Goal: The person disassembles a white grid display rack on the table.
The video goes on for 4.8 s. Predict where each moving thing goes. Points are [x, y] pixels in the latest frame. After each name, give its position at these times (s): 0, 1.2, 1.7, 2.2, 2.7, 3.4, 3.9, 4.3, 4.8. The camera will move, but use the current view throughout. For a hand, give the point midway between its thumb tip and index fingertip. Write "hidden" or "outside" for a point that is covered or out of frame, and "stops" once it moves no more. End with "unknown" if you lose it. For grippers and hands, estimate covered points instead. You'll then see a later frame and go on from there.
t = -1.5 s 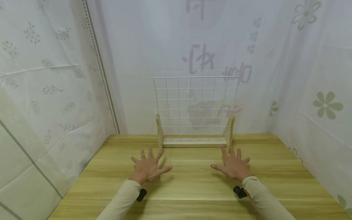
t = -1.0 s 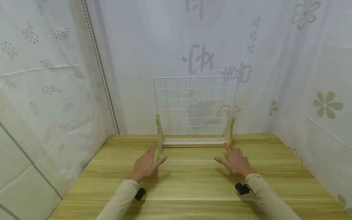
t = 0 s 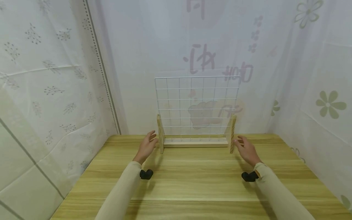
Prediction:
white wire grid panel: [196, 109] [196, 109] [197, 109] [196, 110] [194, 112] [190, 116] stops
wooden slotted rack stand: [196, 142] [196, 142] [196, 143] [196, 143] [195, 146] [193, 150] stops
left hand: [152, 134] [155, 117] [155, 116] [154, 118] [152, 125] [149, 134] [149, 140] stops
right hand: [234, 138] [232, 116] [230, 115] [229, 116] [228, 116] [223, 114] [220, 113] [220, 112] [218, 109]

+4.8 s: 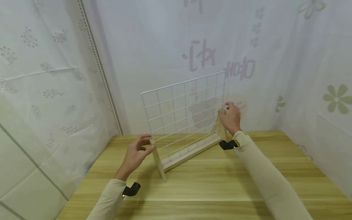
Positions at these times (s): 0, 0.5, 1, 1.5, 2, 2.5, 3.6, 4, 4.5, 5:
white wire grid panel: [190, 117] [190, 117] [190, 117] [189, 116] [189, 115] [189, 109] [184, 98] [180, 87] [191, 78] [206, 84]
right hand: [220, 106] [208, 116] [200, 123] [197, 122] [197, 122] [198, 115] [196, 104] [194, 94] [207, 86] [222, 92]

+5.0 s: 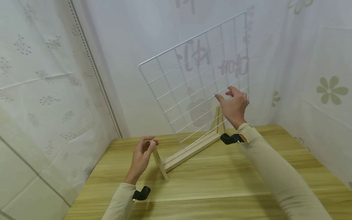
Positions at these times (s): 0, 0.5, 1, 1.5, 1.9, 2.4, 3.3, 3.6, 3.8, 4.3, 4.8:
white wire grid panel: [202, 83] [215, 97] [224, 107] [231, 121] [233, 132] [236, 142] [248, 152] [250, 155] [251, 157] [253, 161] [255, 163]
right hand: [218, 90] [232, 100] [240, 109] [246, 120] [247, 128] [249, 136] [258, 144] [260, 146] [261, 149] [261, 153] [264, 157]

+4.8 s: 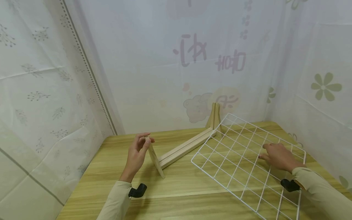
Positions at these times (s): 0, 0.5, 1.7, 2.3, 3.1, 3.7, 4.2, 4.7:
white wire grid panel: [251, 161] [252, 164] [256, 167] stops
left hand: [146, 138] [146, 138] [146, 139] [146, 139] [145, 141] [145, 145] [148, 151] [154, 165]
right hand: [259, 154] [261, 157] [265, 164] [264, 164] [265, 164] [264, 164] [265, 164] [267, 164]

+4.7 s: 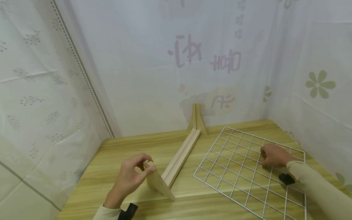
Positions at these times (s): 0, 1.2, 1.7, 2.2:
white wire grid panel: [250, 167] [242, 166] [236, 161] [228, 155]
wooden slotted rack stand: [183, 155] [176, 153] stops
left hand: [150, 167] [173, 176] stops
right hand: [263, 163] [248, 156] [240, 150] [233, 142]

